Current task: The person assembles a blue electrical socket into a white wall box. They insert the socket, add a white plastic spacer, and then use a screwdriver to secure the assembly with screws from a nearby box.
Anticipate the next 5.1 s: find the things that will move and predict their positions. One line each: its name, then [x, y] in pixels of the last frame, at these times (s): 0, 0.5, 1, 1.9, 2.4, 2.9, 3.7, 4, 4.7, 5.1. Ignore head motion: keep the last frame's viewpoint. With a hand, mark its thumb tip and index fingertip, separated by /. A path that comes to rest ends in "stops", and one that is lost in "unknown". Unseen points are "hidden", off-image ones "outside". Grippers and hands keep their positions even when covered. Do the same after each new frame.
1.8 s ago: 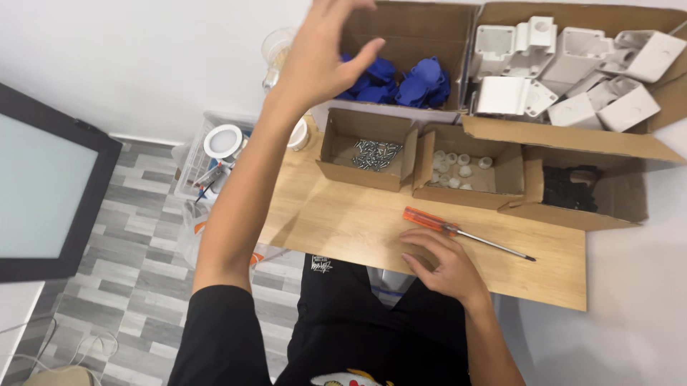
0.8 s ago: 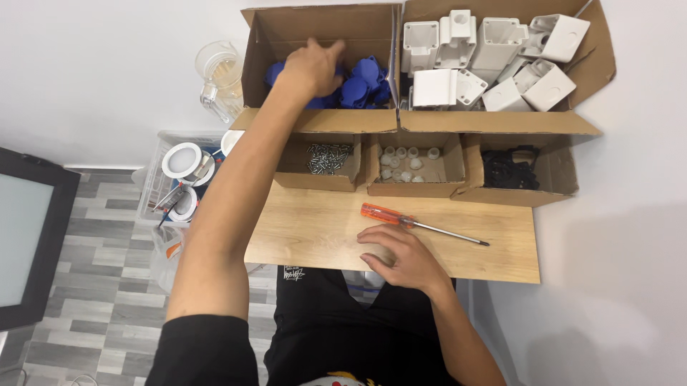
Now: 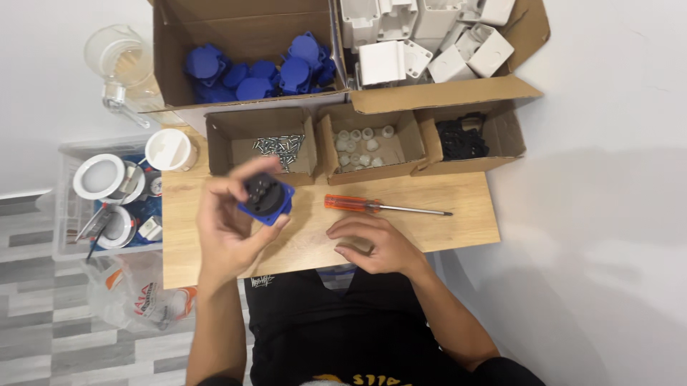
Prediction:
blue electrical socket with black core: [265, 197] [291, 219] [310, 222] [327, 232] [322, 230] [317, 229] [325, 230] stops
black square rubber gasket: hidden hidden hidden [495, 126] [435, 167] [337, 233] [324, 227] stops
left hand: [288, 219]/[244, 200] [307, 221]/[286, 227] [326, 230]/[309, 225] [343, 246]/[326, 236] [339, 251]/[313, 235] [318, 240]/[327, 245] [316, 237]/[322, 236] [316, 235]/[321, 234] [321, 242]/[321, 233] [334, 250]/[318, 215]
right hand: [336, 248]/[327, 240] [456, 126]/[460, 116] [453, 135]/[450, 123] [487, 125]/[479, 111] [453, 161]/[466, 156] [350, 231]/[356, 222] [340, 234]/[332, 231] stops

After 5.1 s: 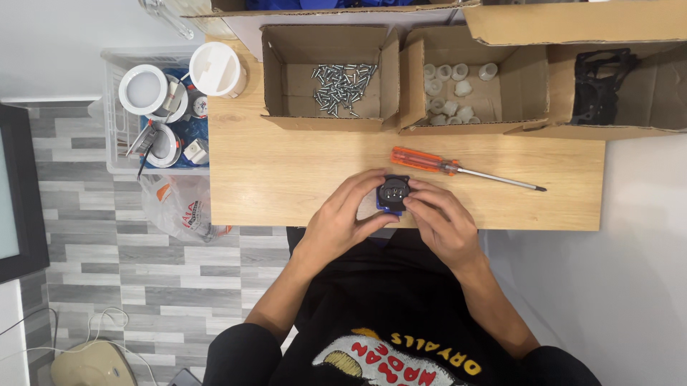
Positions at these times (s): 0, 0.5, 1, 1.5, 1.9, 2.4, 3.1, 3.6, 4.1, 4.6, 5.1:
blue electrical socket with black core: [393, 195] [392, 196] [394, 195] [391, 196] [388, 196] [391, 195] [395, 198] [398, 198] [390, 188] [379, 183] [369, 180]
black square rubber gasket: [394, 192] [393, 194] [395, 195] [392, 197] [388, 197] [391, 195] [393, 197] [398, 196] [390, 188] [379, 183] [366, 180]
left hand: [399, 217]/[387, 174] [400, 221]/[385, 180] [386, 208]/[386, 205] [378, 211]/[381, 211] [389, 219]/[381, 213] [392, 212]/[383, 179] [383, 203]/[386, 181] [387, 192]/[389, 185] [388, 214]/[388, 169] [383, 205]/[383, 162] [380, 201]/[373, 157]
right hand: [408, 201]/[400, 198] [407, 200]/[400, 201] [404, 199]/[399, 203] [405, 203]/[398, 208] [406, 205]/[400, 209] [414, 189]/[406, 181] [413, 187]/[413, 181] [415, 188]/[415, 182] [418, 177]/[417, 162] outside [502, 4]/outside

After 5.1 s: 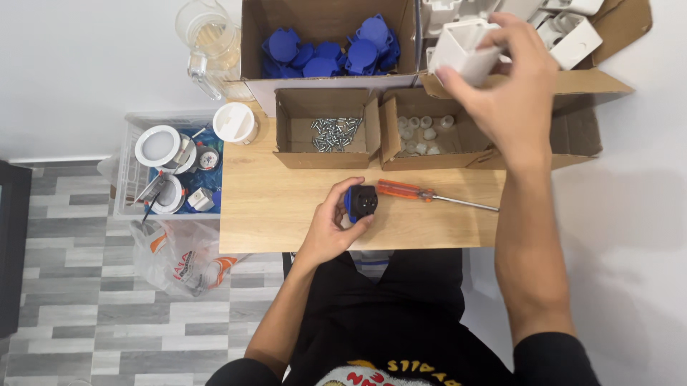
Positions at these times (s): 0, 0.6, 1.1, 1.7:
blue electrical socket with black core: [361, 202] [348, 200] [340, 199] [370, 210]
black square rubber gasket: [359, 202] [345, 201] [338, 199] hidden
white plastic wall box: [467, 51] [405, 206] [385, 212] [390, 211]
left hand: [371, 218]/[364, 182] [367, 223]/[339, 172] [336, 212]/[332, 182] [382, 233]/[365, 192]
right hand: [442, 71]/[480, 54] [385, 225]/[417, 193] [370, 227]/[393, 197] [372, 233]/[399, 196]

